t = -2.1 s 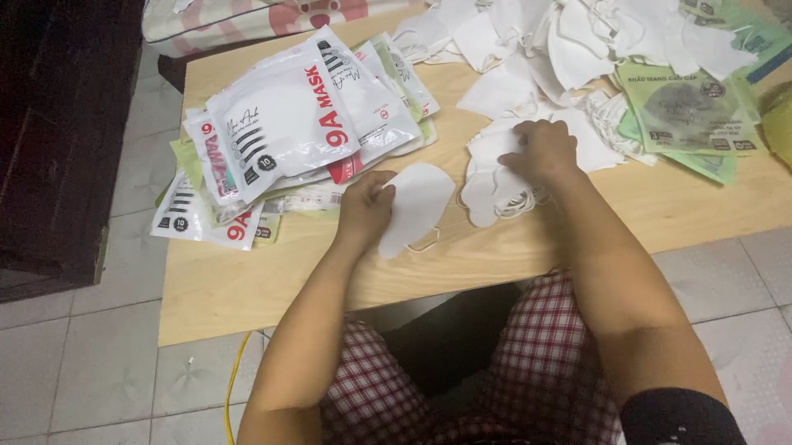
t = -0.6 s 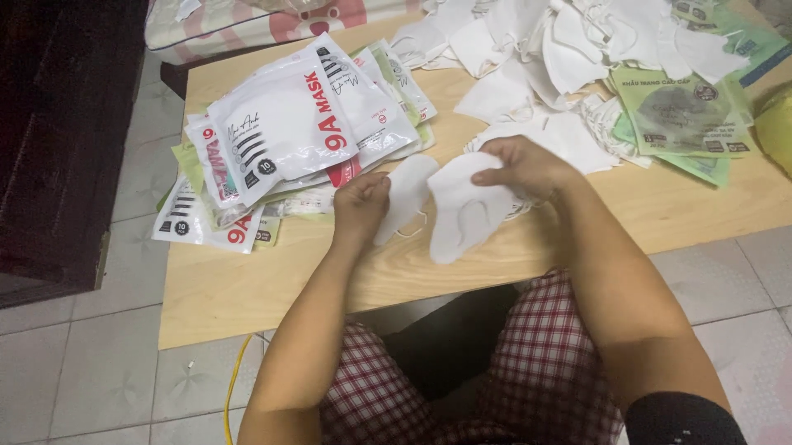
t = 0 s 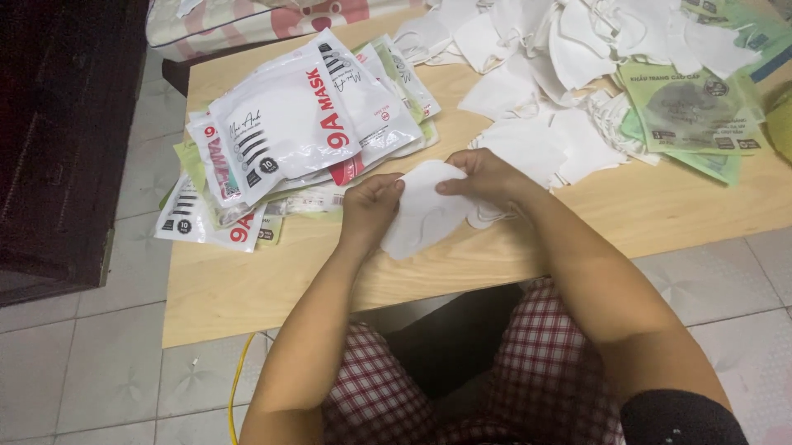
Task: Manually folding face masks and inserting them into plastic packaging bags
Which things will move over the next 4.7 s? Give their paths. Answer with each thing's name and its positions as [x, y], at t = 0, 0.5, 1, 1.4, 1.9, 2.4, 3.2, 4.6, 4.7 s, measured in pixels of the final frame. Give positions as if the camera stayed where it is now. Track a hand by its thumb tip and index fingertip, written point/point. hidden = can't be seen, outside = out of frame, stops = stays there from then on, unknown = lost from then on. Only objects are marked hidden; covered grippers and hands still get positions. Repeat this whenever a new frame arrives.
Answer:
white folded face mask: hidden [492, 171] [483, 175] [437, 208] [419, 204] hidden hidden hidden hidden
white folded face mask: hidden hidden hidden hidden hidden [495, 173] [490, 185] [420, 201] hidden
left hand: [400, 184]/[402, 176] [386, 179]/[389, 172] [384, 178]/[386, 171] [398, 184]/[399, 176] [395, 182]/[396, 173] [391, 183]/[393, 173] [386, 182]/[387, 173] [382, 175]/[385, 165] [382, 173]/[384, 163]
right hand: [434, 192]/[436, 184] [508, 157]/[517, 133] [497, 156]/[499, 141] [440, 191]/[440, 173] [443, 170]/[447, 147] [512, 162]/[518, 140] [501, 166]/[497, 154] [521, 155]/[532, 129] [504, 152]/[506, 132]

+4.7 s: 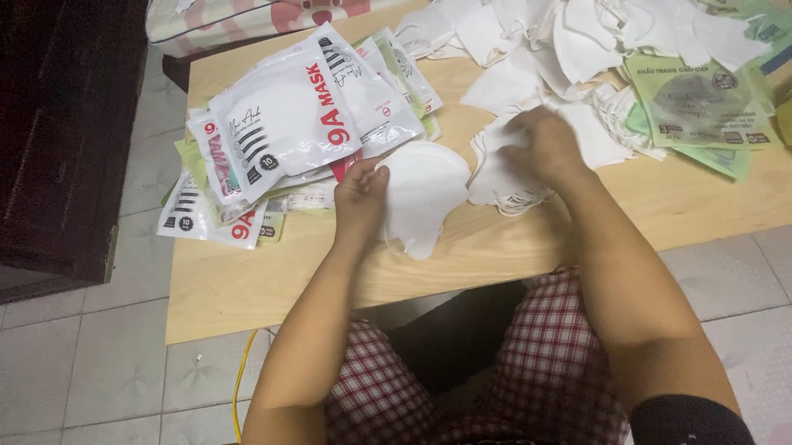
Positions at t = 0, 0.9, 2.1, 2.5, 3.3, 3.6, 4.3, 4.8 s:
white folded face mask: [505, 158] [415, 202] hidden hidden hidden hidden hidden hidden
white folded face mask: hidden hidden hidden [507, 160] [439, 204] [424, 209] [417, 205] hidden
left hand: [383, 170]/[385, 160] [382, 171]/[385, 167] [403, 186]/[405, 183] [389, 178]/[392, 173] [385, 179]/[390, 176] [397, 184]/[402, 177] [384, 177]/[389, 172] [377, 178]/[383, 174]
right hand: [508, 147]/[509, 127] [450, 177]/[432, 169] [459, 162]/[459, 155] [521, 157]/[533, 127] [454, 170]/[452, 166] [439, 169]/[438, 165] [524, 146]/[537, 121] [511, 154]/[505, 142]

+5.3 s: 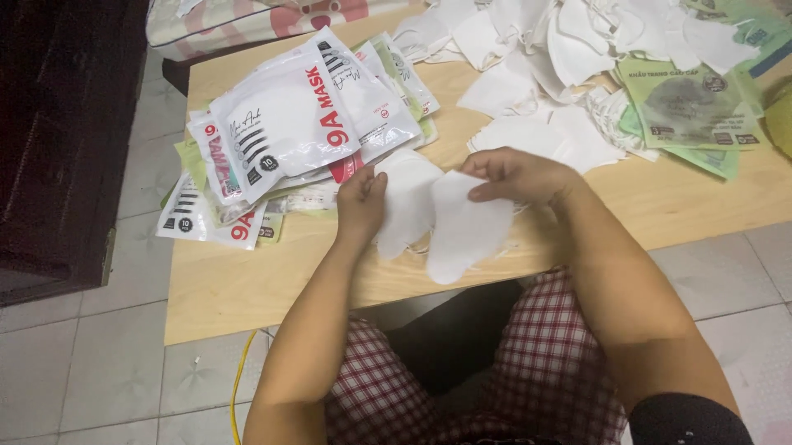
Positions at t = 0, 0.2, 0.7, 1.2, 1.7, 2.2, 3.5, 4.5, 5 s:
stack of white face masks: [405, 201] [417, 201] [420, 206] [418, 200] [418, 201] [416, 200] [402, 204] [411, 204] [413, 204]
white folded face mask: [468, 222] [430, 214] [420, 207] hidden hidden hidden hidden hidden hidden
white folded face mask: hidden hidden hidden [511, 152] [511, 151] [515, 142] [440, 153] [412, 204] hidden
left hand: [378, 176]/[383, 173] [390, 177]/[394, 174] [399, 186]/[401, 177] [391, 185]/[393, 178] [388, 186]/[391, 179] [388, 185]/[389, 179] [382, 182]/[386, 178] [389, 184]/[389, 178] [391, 184]/[391, 179]
right hand: [468, 200]/[455, 189] [434, 202]/[429, 192] [431, 185]/[436, 163] [510, 152]/[542, 114] [520, 139]/[530, 122] [536, 134]/[548, 105] [449, 149]/[458, 138] [509, 155]/[538, 118] [532, 127]/[537, 118]

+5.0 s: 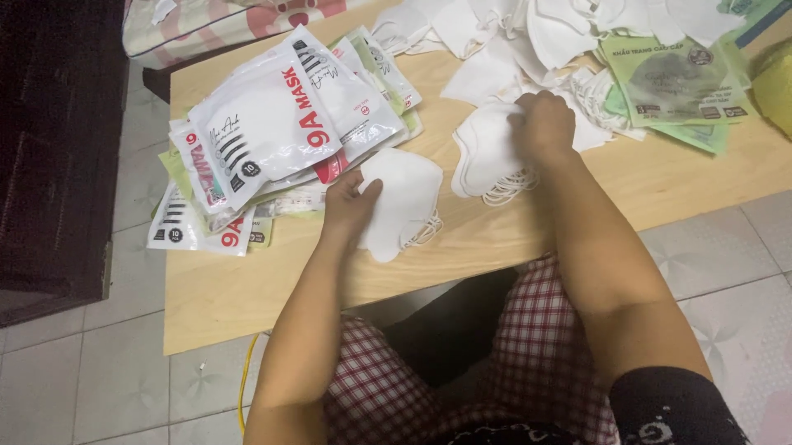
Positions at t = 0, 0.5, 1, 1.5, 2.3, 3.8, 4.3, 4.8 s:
stack of white face masks: [400, 201] [398, 201] [405, 209] [391, 210] [375, 223] [397, 176] [390, 176] [394, 171]
white folded face mask: [491, 146] [479, 150] [407, 209] hidden hidden hidden hidden hidden
left hand: [376, 183]/[375, 177] [377, 181]/[378, 175] [373, 182]/[371, 180] [387, 179]/[364, 171] [349, 232]/[362, 236] [437, 193]/[423, 171] [436, 203]/[412, 169] [430, 205]/[396, 159]
right hand: [516, 115]/[520, 105] [504, 115]/[499, 102] [428, 164]/[430, 159] [411, 163]/[404, 162] [424, 217]/[409, 192] [422, 207]/[431, 142] [422, 204]/[430, 144] [425, 197]/[430, 147]

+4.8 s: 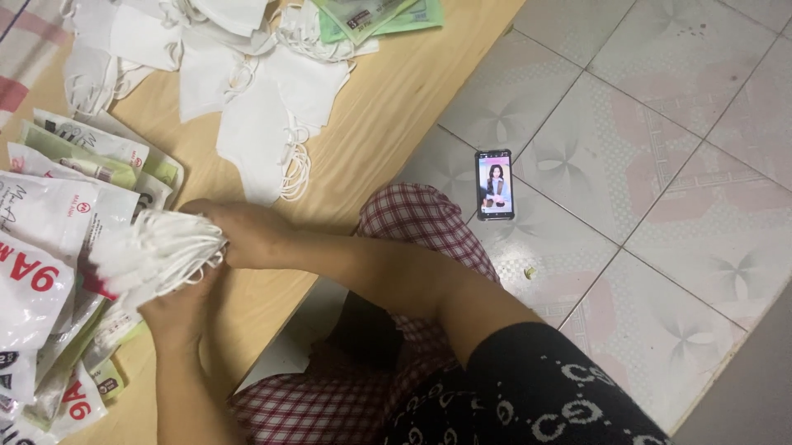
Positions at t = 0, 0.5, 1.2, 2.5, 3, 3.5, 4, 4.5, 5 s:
stack of white face masks: [157, 257] [158, 268] [167, 263] [143, 255] [164, 229] [222, 297] [227, 297] [215, 304] [191, 304]
left hand: [225, 259]/[160, 237] [218, 261]/[160, 241] [225, 352]/[178, 334] [187, 256]/[141, 239] [149, 265]/[66, 275] [169, 277]/[186, 258] [154, 274]/[196, 289] [127, 277]/[186, 282] [107, 285]/[151, 270]
right hand: [216, 254]/[177, 207] [214, 263]/[179, 215] [232, 251]/[201, 214] [187, 246]/[190, 210] [213, 225]/[202, 203] [212, 298]/[193, 273] [207, 271]/[199, 274] [205, 271]/[188, 264] [182, 265]/[159, 267]

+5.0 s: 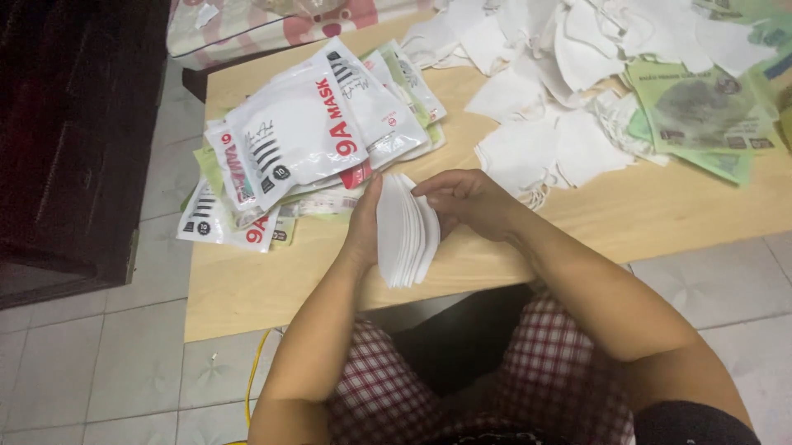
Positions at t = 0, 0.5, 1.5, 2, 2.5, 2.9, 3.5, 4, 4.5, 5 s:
left hand: [376, 176]/[400, 188] [386, 170]/[418, 189] [393, 170]/[422, 193] [392, 171]/[418, 192] [392, 170]/[419, 191] [390, 177]/[414, 194] [391, 176]/[415, 196] [393, 175]/[417, 194] [395, 171]/[421, 194] [395, 179]/[421, 199]
right hand: [431, 202]/[413, 191] [431, 209]/[412, 187] [435, 211]/[416, 201] [439, 206]/[419, 198] [435, 210]/[420, 191] [439, 213]/[422, 196] [441, 202]/[425, 193] [433, 212]/[420, 176] [441, 209]/[426, 190] [439, 210]/[424, 196]

